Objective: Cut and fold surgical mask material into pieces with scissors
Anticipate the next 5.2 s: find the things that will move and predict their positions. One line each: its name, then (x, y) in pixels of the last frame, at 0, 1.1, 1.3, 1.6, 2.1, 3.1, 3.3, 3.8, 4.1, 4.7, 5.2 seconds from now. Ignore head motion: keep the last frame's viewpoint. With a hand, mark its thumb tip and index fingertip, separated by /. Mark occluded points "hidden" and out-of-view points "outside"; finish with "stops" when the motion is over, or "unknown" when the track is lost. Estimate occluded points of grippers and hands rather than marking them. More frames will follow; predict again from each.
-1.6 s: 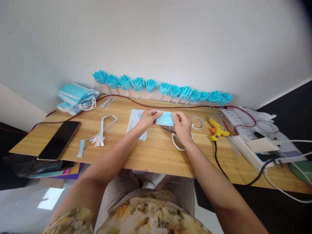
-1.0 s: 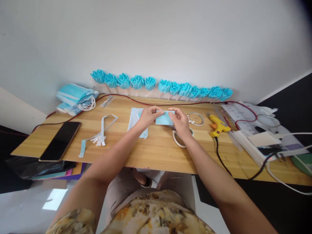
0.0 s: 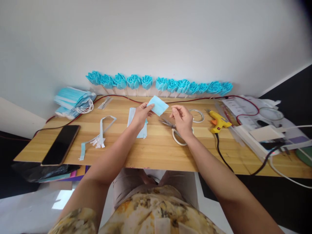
blue and white mask piece, folded flat: (158, 105) (157, 108) (164, 114) (160, 110) (163, 110) (158, 111) (158, 109) (160, 117) (161, 118) (164, 112) (163, 114)
white-handled scissors: (174, 130) (184, 130) (178, 137) stops
left hand: (156, 104)/(153, 107) (157, 104)/(154, 106) (163, 110)/(158, 111) (159, 107)/(155, 109) (163, 107)/(158, 113) (159, 103)/(152, 111) (156, 103)/(152, 106) (163, 111)/(163, 103) (164, 112)/(164, 102) (163, 110)/(160, 114) (162, 110)/(160, 113)
right hand: (172, 108)/(170, 109) (184, 130)/(186, 121) (177, 110)/(170, 112) (161, 106)/(163, 111) (168, 106)/(167, 109) (165, 110)/(160, 107) (173, 105)/(170, 101) (163, 112)/(162, 112) (164, 111)/(163, 111) (168, 107)/(169, 102) (167, 108)/(168, 99)

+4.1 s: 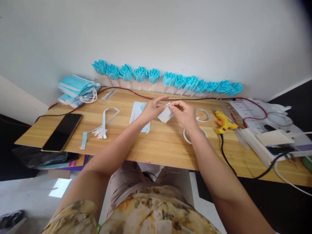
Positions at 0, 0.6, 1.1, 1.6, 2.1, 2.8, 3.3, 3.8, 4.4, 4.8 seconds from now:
blue and white mask piece, folded flat: (166, 113) (170, 108) (169, 109) (165, 109) (172, 106) (167, 112) (168, 110) (168, 107) (168, 115) (164, 109)
left hand: (170, 107)/(170, 98) (169, 105)/(166, 110) (168, 106)/(165, 108) (167, 103)/(165, 105) (171, 112)/(170, 110) (169, 104)/(165, 106) (170, 104)/(168, 104) (166, 102)/(164, 104) (169, 107)/(166, 110) (167, 103)/(164, 105)
right hand: (170, 106)/(169, 106) (175, 102)/(176, 97) (173, 103)/(175, 95) (169, 107)/(168, 107) (178, 102)/(176, 104) (170, 106)/(169, 107) (173, 104)/(173, 106) (169, 109)/(170, 102) (171, 106)/(169, 104) (170, 107)/(169, 108)

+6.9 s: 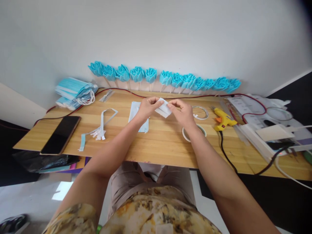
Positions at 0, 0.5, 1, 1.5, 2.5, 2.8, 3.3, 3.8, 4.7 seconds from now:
blue and white mask piece, folded flat: (164, 108) (165, 109) (168, 107) (167, 108) (165, 107) (166, 110) (167, 112) (175, 107) (173, 119)
left hand: (165, 101)/(163, 104) (168, 106)/(166, 108) (170, 109)/(168, 108) (166, 104)/(162, 105) (169, 105)/(166, 104) (169, 108)/(167, 107) (169, 110)/(167, 110) (162, 97)/(161, 107) (174, 123)/(170, 121)
right hand: (168, 105)/(167, 107) (170, 104)/(169, 107) (174, 101)/(173, 104) (165, 107)/(165, 103) (171, 102)/(170, 102) (169, 104)/(169, 106) (169, 104)/(169, 108) (176, 101)/(176, 103) (174, 112)/(174, 114)

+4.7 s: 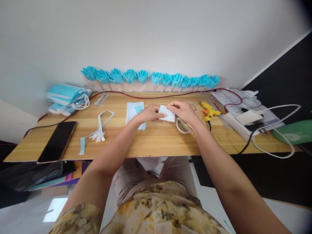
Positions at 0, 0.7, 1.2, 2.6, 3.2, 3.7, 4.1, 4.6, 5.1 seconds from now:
blue and white pleated mask piece: (138, 109) (138, 109) (138, 110) (157, 96) (152, 97) (159, 101) stops
left hand: (168, 117)/(165, 117) (145, 95)/(145, 104) (141, 96)/(141, 104) (156, 99)/(152, 103) (147, 96)/(146, 94) (157, 99)/(157, 95) (157, 99)/(158, 96) (160, 98)/(158, 97) (158, 100)/(157, 102)
right hand: (168, 107)/(167, 110) (160, 111)/(156, 109) (144, 114)/(142, 116) (164, 95)/(164, 96) (161, 106)/(159, 107) (164, 101)/(163, 101) (164, 101)/(164, 99) (164, 100)/(164, 93) (164, 100)/(163, 96)

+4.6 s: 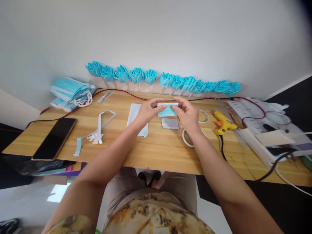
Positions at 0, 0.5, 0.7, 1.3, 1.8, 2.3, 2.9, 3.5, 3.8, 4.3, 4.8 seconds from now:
blue and white pleated mask piece: (168, 109) (168, 110) (168, 110) (166, 112) (164, 114) (166, 109) (169, 105) (169, 102) (167, 102) (170, 109) (166, 108)
left hand: (168, 105)/(166, 102) (165, 105)/(163, 107) (165, 105)/(164, 108) (165, 107)/(164, 110) (165, 108)/(163, 111) (168, 110)/(164, 104) (163, 106)/(160, 99) (167, 107)/(170, 110) (166, 105)/(165, 111) (167, 108)/(166, 113) (162, 104)/(163, 108)
right hand: (172, 106)/(173, 98) (172, 106)/(171, 102) (172, 106)/(171, 102) (171, 108)/(169, 109) (170, 111)/(168, 112) (173, 107)/(173, 108) (176, 104)/(175, 105) (171, 108)/(169, 111) (169, 109)/(165, 110) (168, 109)/(172, 95) (169, 110)/(170, 96)

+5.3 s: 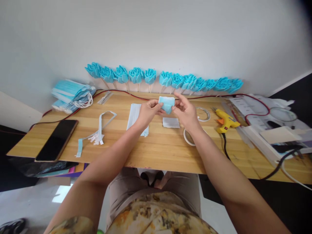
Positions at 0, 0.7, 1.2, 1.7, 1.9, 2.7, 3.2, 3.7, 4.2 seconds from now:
blue and white pleated mask piece: (167, 105) (168, 106) (165, 103) (166, 105) (165, 104) (169, 106) (170, 106) (174, 112) (176, 110)
left hand: (164, 103)/(163, 105) (166, 104)/(165, 106) (166, 102)/(163, 105) (163, 104)/(163, 105) (162, 102)/(161, 104) (166, 105)/(165, 107) (167, 103)/(166, 107) (170, 111)/(170, 114) (169, 112)/(169, 116)
right hand: (170, 106)/(172, 93) (176, 100)/(178, 91) (169, 106)/(172, 92) (169, 107)/(173, 92) (170, 106)/(173, 92) (169, 106)/(170, 104) (176, 100)/(175, 106) (171, 105)/(171, 107) (175, 101)/(176, 104)

